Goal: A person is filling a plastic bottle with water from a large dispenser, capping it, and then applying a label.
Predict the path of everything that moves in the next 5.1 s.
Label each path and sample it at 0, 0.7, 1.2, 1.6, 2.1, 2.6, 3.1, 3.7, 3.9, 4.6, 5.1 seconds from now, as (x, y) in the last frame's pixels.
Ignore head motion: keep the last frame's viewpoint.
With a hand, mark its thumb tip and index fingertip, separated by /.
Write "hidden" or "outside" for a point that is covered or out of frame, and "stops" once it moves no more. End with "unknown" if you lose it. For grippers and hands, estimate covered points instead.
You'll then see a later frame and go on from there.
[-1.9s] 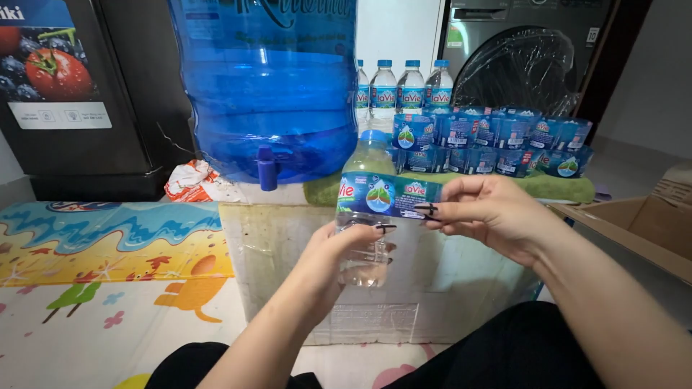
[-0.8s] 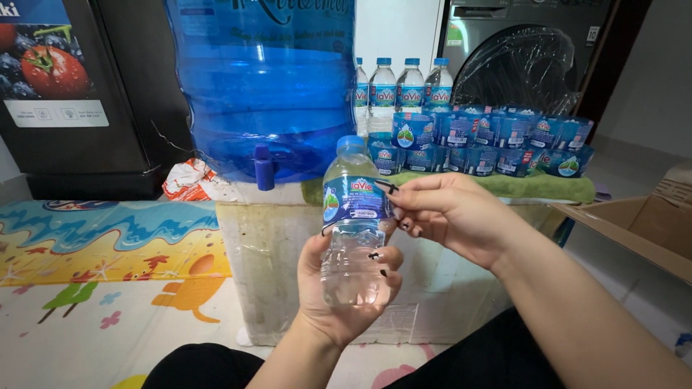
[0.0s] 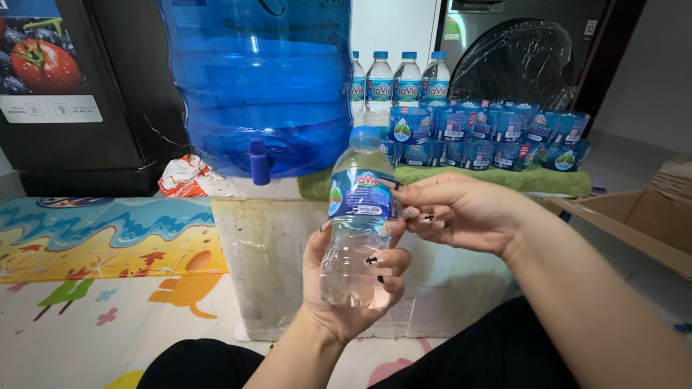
clear water bottle with blue cap: (359, 219) (363, 204) (369, 210) (372, 220) (356, 210) (354, 212) (363, 207) (363, 207) (362, 209) (373, 171) (421, 47)
blue LaVie label: (362, 196) (368, 177) (377, 187) (375, 211) (356, 193) (354, 194) (358, 186) (363, 186) (363, 191) (372, 153) (430, 19)
left hand: (328, 225)/(390, 221) (321, 206)/(385, 212) (334, 203)/(413, 211) (390, 184)/(386, 175) (379, 189)/(370, 182) (386, 196)/(372, 181) (394, 196)/(381, 181) (390, 201)/(375, 183) (391, 212)/(374, 184) (400, 155)/(356, 123) (414, 8)/(455, 50)
right hand: (396, 196)/(401, 210) (436, 160)/(397, 150) (402, 180)/(383, 168) (374, 193)/(392, 162) (362, 168)/(381, 158) (356, 165)/(374, 158) (352, 185)/(363, 171) (357, 155)/(362, 170) (361, 152)/(359, 169) (366, 111)/(374, 121) outside

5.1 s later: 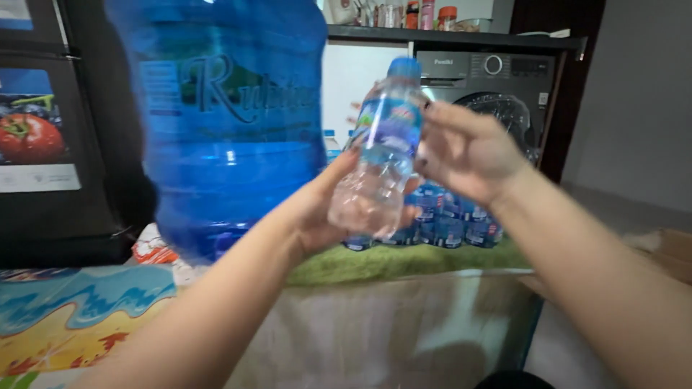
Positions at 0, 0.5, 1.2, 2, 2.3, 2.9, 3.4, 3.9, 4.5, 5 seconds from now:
clear water bottle with blue cap: (383, 151) (462, 103) (437, 159) stops
blue LaVie label: (389, 128) (463, 103) (437, 165) stops
clear unlabeled plastic bottle: hidden hidden hidden hidden hidden hidden outside outside (479, 238) (420, 230)
blue bottle cap: hidden hidden hidden hidden hidden hidden (675, 364) (646, 241) (400, 193) (350, 206)
left hand: (361, 151)/(410, 163) (482, 133)/(438, 108) (385, 173)/(395, 174) (378, 184)/(383, 186) (373, 166)/(366, 166) (562, 186)/(556, 187) (688, 347)/(668, 351) (650, 235)/(652, 225) (406, 184)/(407, 179) (360, 190)/(333, 204)
right hand: (420, 108)/(395, 98) (479, 64)/(488, 73) (438, 137)/(441, 136) (434, 148)/(440, 125) (455, 147)/(458, 133) (654, 272)/(648, 278) outside outside (474, 245)/(447, 195) (418, 268)/(412, 190)

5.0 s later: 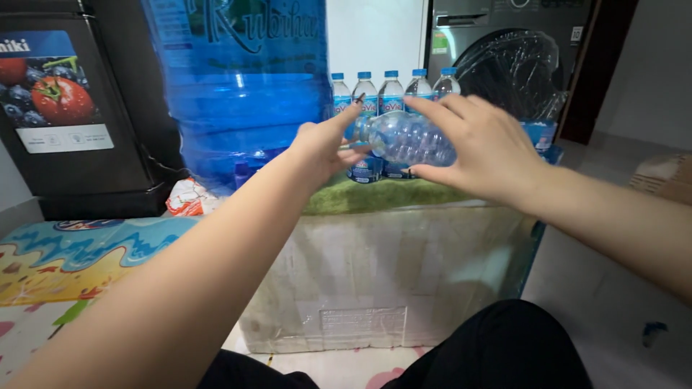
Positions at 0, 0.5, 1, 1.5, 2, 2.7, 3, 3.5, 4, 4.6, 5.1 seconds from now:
clear unlabeled plastic bottle: (416, 140) (457, 177) (448, 202) (371, 251) (261, 273) (247, 252) (245, 254) (247, 252) (251, 251) stops
blue bottle cap: (354, 129) (333, 181) (344, 179) (337, 180) stops
left hand: (360, 104)/(338, 126) (336, 188)/(335, 171) (347, 186)/(336, 182) (325, 228)/(315, 205) (267, 261)/(261, 238) (255, 239)/(245, 213) (256, 238)/(244, 211) (261, 238)/(248, 211) stops
right hand: (412, 172)/(407, 98) (459, 177)/(453, 138) (454, 204)/(444, 169) (372, 264)/(368, 219) (257, 281)/(273, 242) (256, 208)/(244, 164) (231, 170)/(224, 153) (226, 160)/(215, 159) (228, 157)/(218, 165) (226, 157)/(215, 162) (226, 154)/(216, 157)

